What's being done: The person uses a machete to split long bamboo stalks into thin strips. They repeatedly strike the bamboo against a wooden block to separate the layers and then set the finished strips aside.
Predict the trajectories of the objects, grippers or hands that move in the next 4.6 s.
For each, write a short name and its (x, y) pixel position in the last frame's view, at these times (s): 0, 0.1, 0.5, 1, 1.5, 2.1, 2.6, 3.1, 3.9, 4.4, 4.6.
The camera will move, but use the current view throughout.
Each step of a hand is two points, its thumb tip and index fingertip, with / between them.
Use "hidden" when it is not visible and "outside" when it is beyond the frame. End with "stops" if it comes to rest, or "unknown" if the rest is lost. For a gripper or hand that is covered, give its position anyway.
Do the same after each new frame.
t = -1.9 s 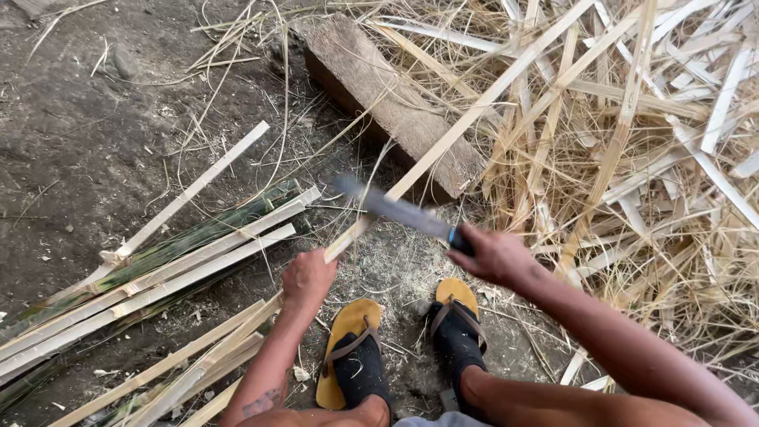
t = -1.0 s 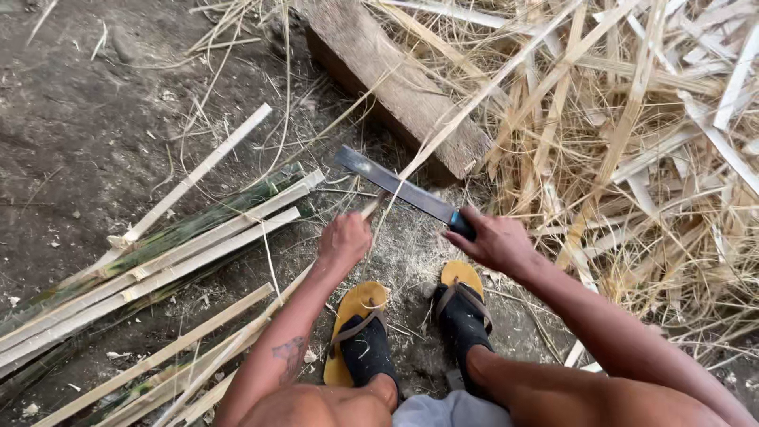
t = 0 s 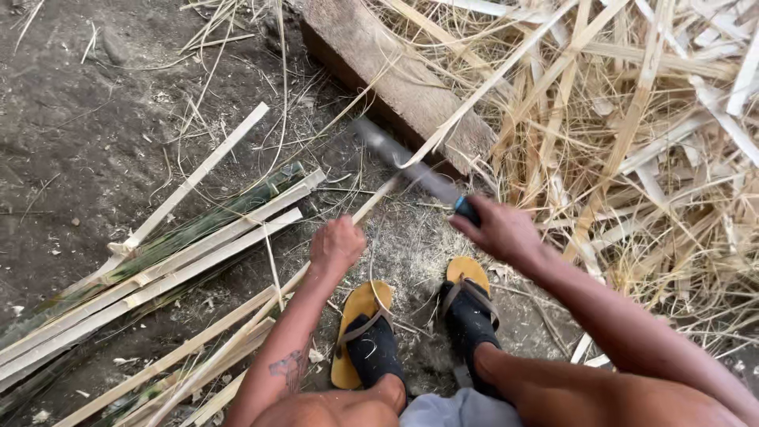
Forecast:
machete with dark handle: (419, 173) (395, 214) (427, 175) (453, 147) (552, 85) (390, 210) (382, 214) (513, 126) (388, 206) (420, 172) (490, 103)
long bamboo strip: (362, 213) (363, 213) (339, 227) (333, 229) (324, 224) (356, 212) (332, 216) (383, 198) (350, 209) (320, 220) (315, 227)
left hand: (356, 222)/(353, 233) (349, 226)/(345, 239) (322, 245)/(318, 255) (319, 248)/(312, 247) (309, 238)/(306, 245) (360, 214)/(350, 230) (329, 231)/(317, 244) (376, 209)/(371, 200) (352, 219)/(342, 236) (324, 234)/(311, 248) (314, 246)/(304, 253)
right hand: (453, 227)/(469, 213) (458, 230)/(470, 215) (479, 210)/(489, 199) (492, 193)/(505, 184) (562, 139)/(572, 142) (454, 228)/(461, 211) (448, 236)/(463, 226) (514, 184)/(530, 190) (451, 232)/(465, 224) (474, 218)/(489, 207) (514, 166)/(534, 163)

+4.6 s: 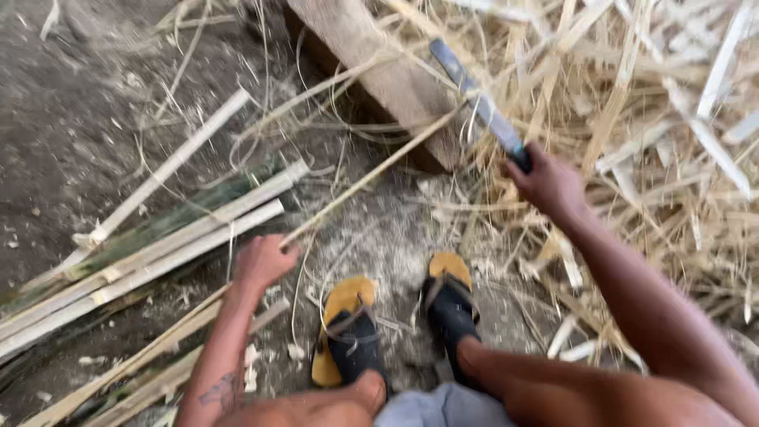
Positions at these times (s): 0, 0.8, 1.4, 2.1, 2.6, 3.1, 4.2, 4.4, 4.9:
machete with dark handle: (483, 107) (540, 114) (477, 128) (420, 183) (516, 115) (625, 65) (472, 142) (416, 176) (430, 163)
long bamboo strip: (302, 228) (331, 225) (312, 231) (328, 221) (271, 253) (282, 243) (301, 251) (302, 249) (294, 245)
left hand: (301, 247)/(290, 255) (336, 228)/(321, 243) (320, 233)/(306, 245) (313, 231)/(309, 238) (276, 259)/(269, 268) (290, 245)/(285, 255) (334, 231)/(328, 246) (333, 231)/(322, 236) (317, 238)/(305, 250)
right hand: (506, 172)/(525, 169) (540, 177)/(552, 181) (498, 188)/(511, 186) (466, 228)/(476, 219) (533, 181)/(547, 182) (592, 145)/(614, 154) (485, 194)/(501, 189) (462, 219)/(473, 210) (484, 206)/(496, 196)

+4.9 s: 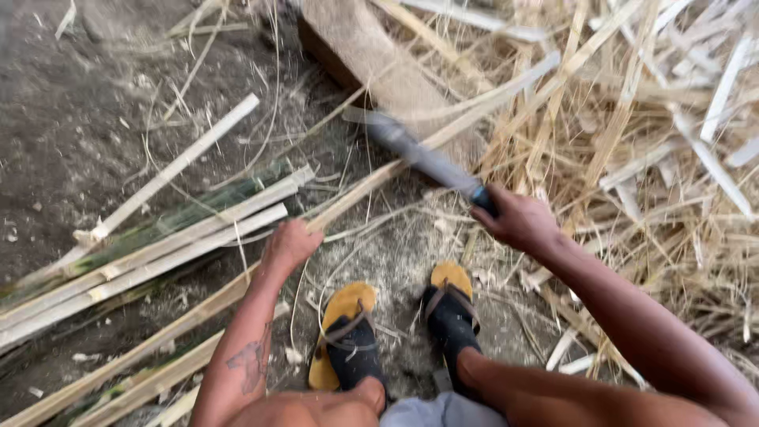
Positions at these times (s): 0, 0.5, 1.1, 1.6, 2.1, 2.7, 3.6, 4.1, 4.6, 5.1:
machete with dark handle: (431, 164) (515, 109) (416, 170) (442, 153) (394, 200) (537, 101) (472, 151) (461, 145) (471, 161) (542, 159)
long bamboo strip: (291, 243) (278, 255) (280, 251) (279, 252) (283, 247) (269, 255) (283, 238) (283, 238) (283, 238) (341, 186)
bunch of thin bamboo shavings: hidden hidden (340, 52) (340, 52) (340, 52) (340, 52) (358, 70) hidden hidden hidden
left hand: (314, 237)/(302, 249) (320, 232)/(318, 244) (326, 223)/(324, 229) (298, 244)/(293, 252) (298, 245)/(289, 256) (285, 255)/(277, 264) (369, 130)/(367, 131) unknown
right hand: (484, 208)/(496, 199) (529, 178)/(542, 177) (465, 226)/(481, 225) (483, 206)/(491, 204) (460, 236)/(471, 226) (544, 160)/(558, 163) (468, 213)/(486, 219) (460, 208)/(479, 214) (455, 220)/(464, 212) (492, 225)/(497, 216)

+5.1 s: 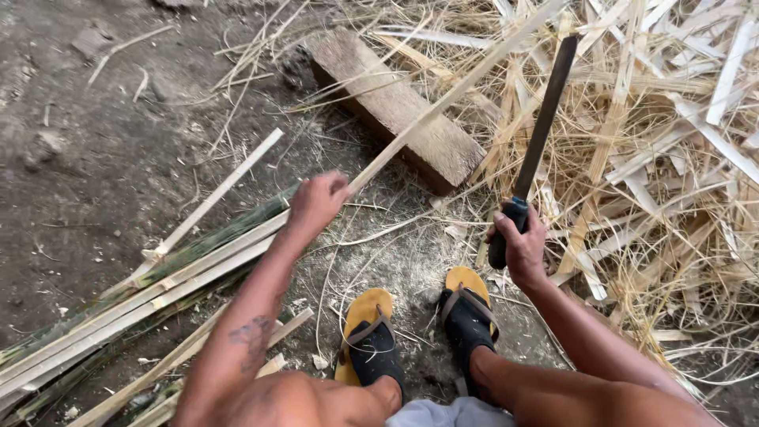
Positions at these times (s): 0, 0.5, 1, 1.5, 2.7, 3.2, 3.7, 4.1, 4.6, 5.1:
machete with dark handle: (535, 148) (484, 192) (668, 109) (528, 128) (396, 161) (397, 174) (420, 156) (420, 113) (432, 146) (371, 119)
long bamboo strip: (353, 187) (319, 245) (312, 218) hidden (59, 261) (100, 219) (110, 83) hidden outside outside
left hand: (341, 197)/(339, 192) (325, 245)/(312, 247) (345, 99)/(330, 132) unknown
right hand: (494, 213)/(502, 205) (488, 252)/(495, 238) (614, 194)/(632, 172) (488, 230)/(509, 212) (403, 255)/(415, 239) (404, 254)/(416, 253) (419, 212)/(428, 210) (409, 171)/(419, 174) (425, 188)/(433, 193) (403, 213)/(413, 208)

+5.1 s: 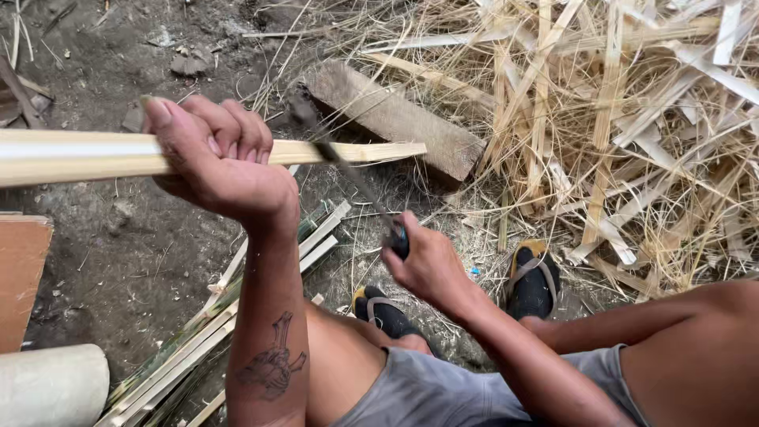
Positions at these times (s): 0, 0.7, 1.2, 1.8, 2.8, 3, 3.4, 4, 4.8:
machete with dark handle: (353, 178) (389, 187) (391, 175) (438, 184) (441, 177) (428, 176) (373, 164) (381, 192) (445, 175)
long bamboo strip: (142, 154) (127, 143) (116, 144) (123, 118) (163, 165) (161, 152) (171, 150) (158, 160) (152, 139)
left hand: (155, 115)/(211, 158) (128, 115)/(189, 146) (104, 124)/(169, 131) (135, 101)/(193, 104) (183, 121)/(228, 170) (200, 114)/(221, 165) (222, 127)/(227, 167) (182, 119)/(213, 163) (160, 98)/(204, 135)
right hand: (396, 244)/(404, 238) (417, 241)/(420, 235) (428, 228)/(432, 225) (437, 222)/(446, 224) (436, 220)/(442, 224) (442, 235)/(445, 237) (401, 254)/(411, 253) (416, 246)/(422, 238) (445, 213)/(451, 215)

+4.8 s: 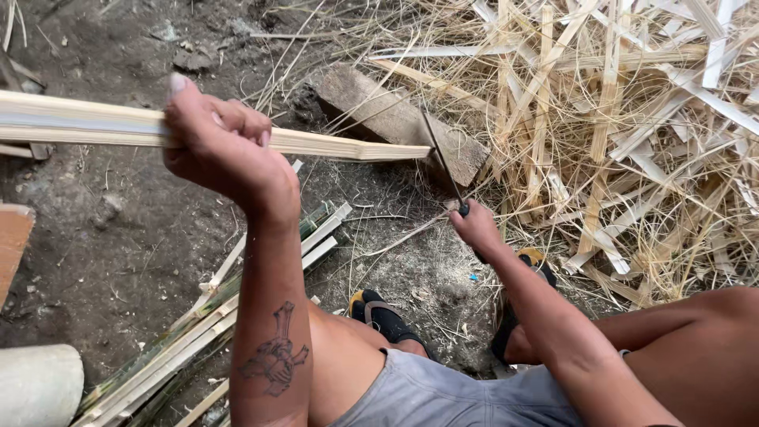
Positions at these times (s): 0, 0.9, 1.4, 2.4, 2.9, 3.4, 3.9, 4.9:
machete with dark handle: (447, 176) (366, 160) (433, 164) (394, 178) (417, 147) (417, 173) (434, 182) (426, 194)
long bamboo strip: (160, 128) (207, 138) (174, 87) (188, 116) (174, 64) (221, 71) (258, 77) (245, 359)
left hand: (169, 86)/(213, 126) (234, 150)/(284, 162) (189, 89)/(248, 124) (211, 104)/(259, 126) (133, 29)/(193, 73) unknown
right hand: (447, 214)/(452, 216) (417, 243)/(421, 237) (446, 211)/(452, 215) (416, 228)/(421, 225) (429, 205)/(436, 206) (435, 215)/(439, 215) (434, 208)/(443, 212) (429, 218)/(440, 219)

